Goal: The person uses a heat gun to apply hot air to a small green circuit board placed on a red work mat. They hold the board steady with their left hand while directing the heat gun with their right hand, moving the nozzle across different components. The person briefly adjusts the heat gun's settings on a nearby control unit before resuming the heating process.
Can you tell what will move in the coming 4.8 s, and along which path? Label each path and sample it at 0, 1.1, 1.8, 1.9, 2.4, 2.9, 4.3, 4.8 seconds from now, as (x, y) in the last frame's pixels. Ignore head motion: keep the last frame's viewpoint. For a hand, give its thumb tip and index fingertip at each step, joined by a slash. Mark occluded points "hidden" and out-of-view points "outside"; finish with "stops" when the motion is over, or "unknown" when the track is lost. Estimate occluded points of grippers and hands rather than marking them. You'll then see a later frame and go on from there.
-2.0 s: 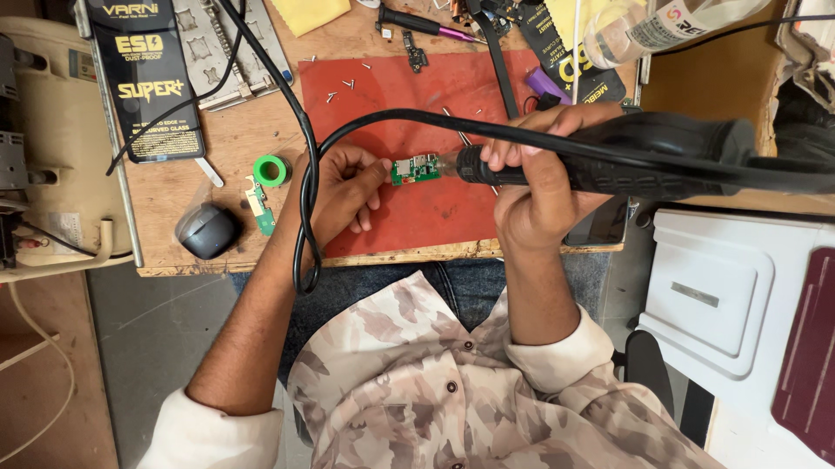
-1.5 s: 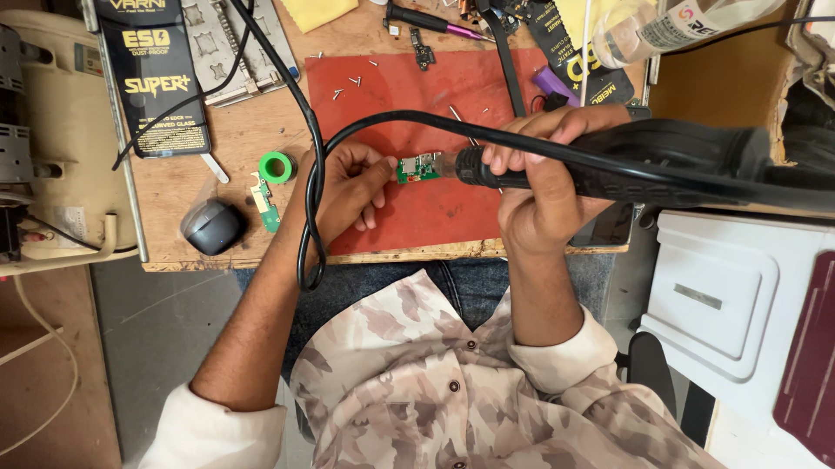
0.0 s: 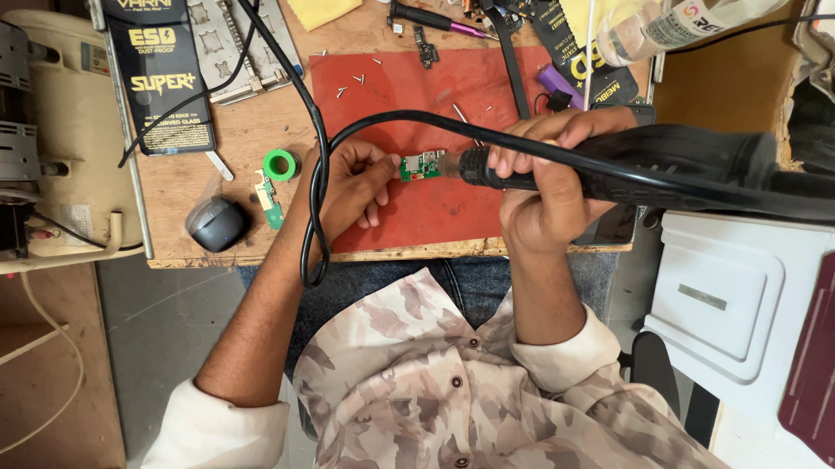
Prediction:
black heat gun: (626, 164) (609, 174) (600, 174) (599, 175) (604, 178) (605, 176) (627, 173) (626, 178)
right hand: (547, 145)/(568, 144) (531, 156)/(553, 155) (527, 158)/(550, 153) (527, 157)/(548, 155) (530, 159)/(560, 147) (532, 158)/(559, 148) (542, 152)/(567, 150) (540, 150)/(571, 148)

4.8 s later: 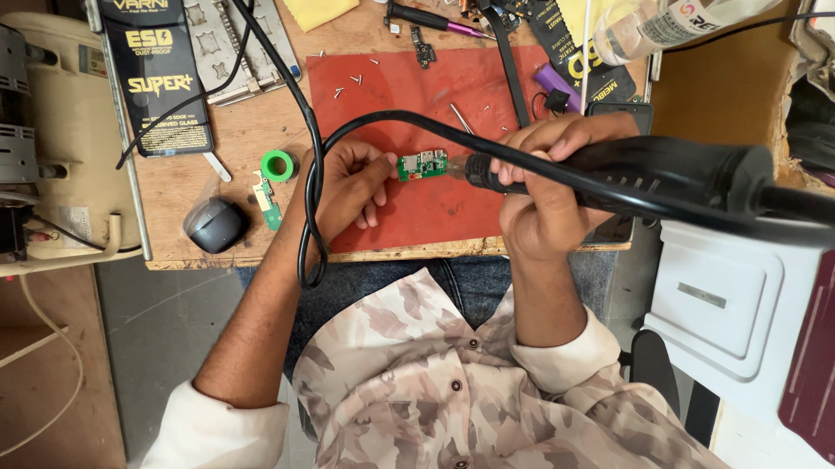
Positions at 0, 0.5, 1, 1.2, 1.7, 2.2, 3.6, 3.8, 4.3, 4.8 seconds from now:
black heat gun: (624, 176) (626, 197) (622, 177) (624, 166) (621, 163) (605, 168) (643, 158) (645, 158) (643, 153) (641, 161)
left hand: (392, 156)/(392, 181) (393, 157)/(392, 183) (393, 157)/(393, 182) (393, 156)/(394, 182) (393, 157)/(394, 182) (394, 158)/(394, 182) (410, 170)/(400, 181) (419, 166)/(393, 181) (426, 178)/(390, 186) (414, 168)/(414, 139)
right hand: (537, 149)/(569, 147) (541, 158)/(578, 149) (538, 155)/(569, 149) (540, 154)/(564, 147) (538, 152)/(565, 144) (533, 165)/(556, 149) (559, 139)/(597, 129) (564, 136)/(597, 130) (571, 128)/(597, 133) (569, 138)/(598, 134)

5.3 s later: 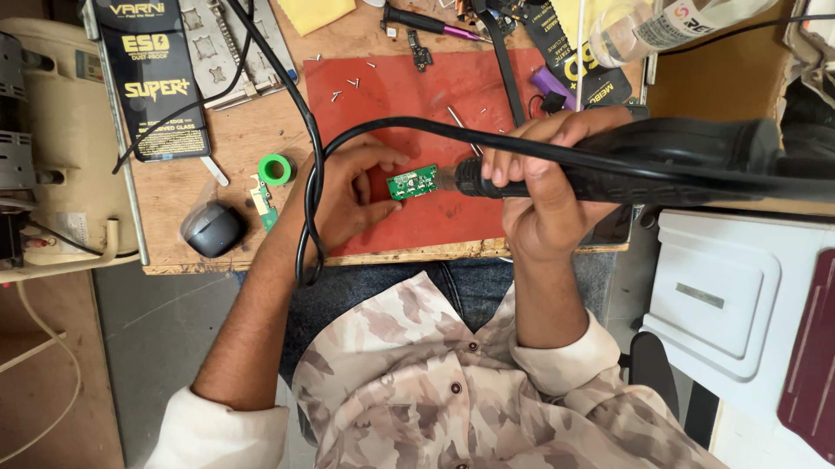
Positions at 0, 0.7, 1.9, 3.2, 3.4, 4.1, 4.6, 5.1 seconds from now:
black heat gun: (620, 163) (624, 171) (631, 175) (609, 154) (603, 155) (594, 158) stops
left hand: (397, 217)/(403, 165) (419, 216)/(398, 178) (410, 207)/(404, 166) (408, 204)/(411, 168) stops
right hand: (541, 154)/(566, 146) (543, 154)/(570, 147) (552, 153)/(583, 149) (529, 138)/(553, 138) (525, 139)/(551, 138) (520, 144)/(545, 142) (520, 148)/(544, 140) unknown

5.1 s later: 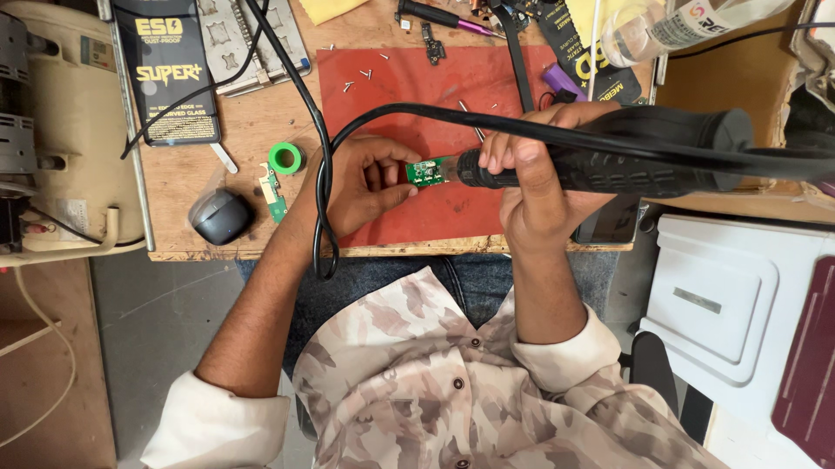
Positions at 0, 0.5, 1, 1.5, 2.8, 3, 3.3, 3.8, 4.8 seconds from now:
black heat gun: (604, 154) (610, 155) (625, 167) (625, 165) (604, 166) (597, 169) (602, 171) (592, 172) (599, 173)

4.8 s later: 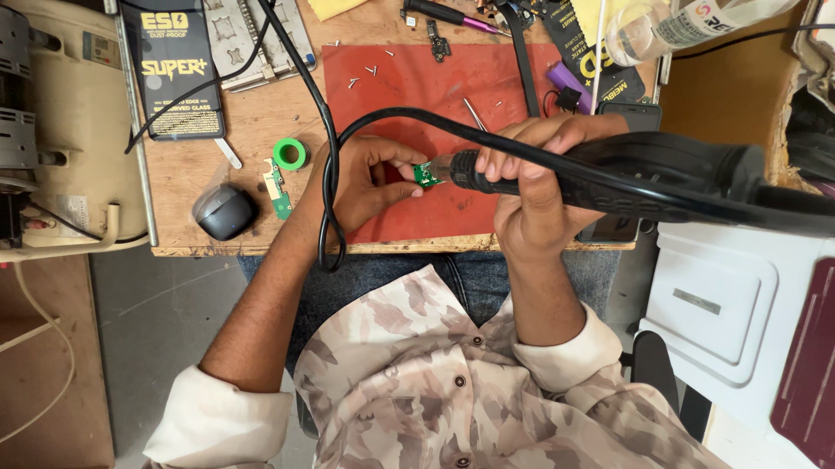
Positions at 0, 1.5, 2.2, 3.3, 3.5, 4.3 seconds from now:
black heat gun: (605, 175) (629, 172) (638, 171) (664, 161) (658, 163) (651, 160)
left hand: (418, 196)/(419, 164) (415, 189)/(420, 156) (415, 187)/(420, 145) (421, 157)/(402, 162) stops
right hand: (532, 157)/(558, 150) (559, 152)/(581, 148) (564, 148)/(588, 147) (598, 136)/(623, 138) (590, 139)/(616, 138) (575, 137)/(602, 137)

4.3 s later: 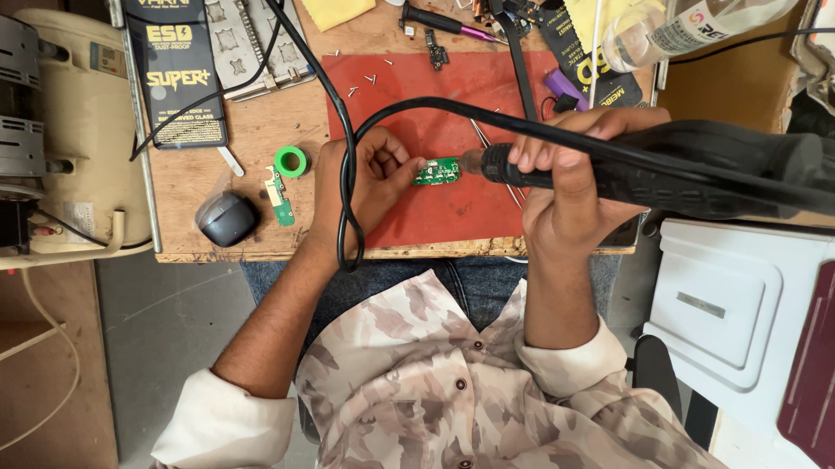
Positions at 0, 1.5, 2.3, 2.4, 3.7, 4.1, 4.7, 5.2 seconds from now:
black heat gun: (646, 165) (628, 150) (675, 141) (660, 131) (634, 143) (715, 123) (650, 254) (641, 259)
small green rectangular circuit board: (436, 171) (451, 161) stops
left hand: (424, 164)/(403, 163) (435, 200)/(415, 143) (245, 133)/(262, 108) outside outside (377, 282)/(379, 273) (307, 194)/(391, 181) (307, 191)/(387, 169)
right hand: (569, 143)/(597, 142) (571, 138)/(581, 134) (607, 134)/(621, 119) (589, 130)/(613, 109) (575, 132)/(600, 116) (658, 134)/(636, 115) (610, 282)/(575, 242) (610, 280)/(586, 232)

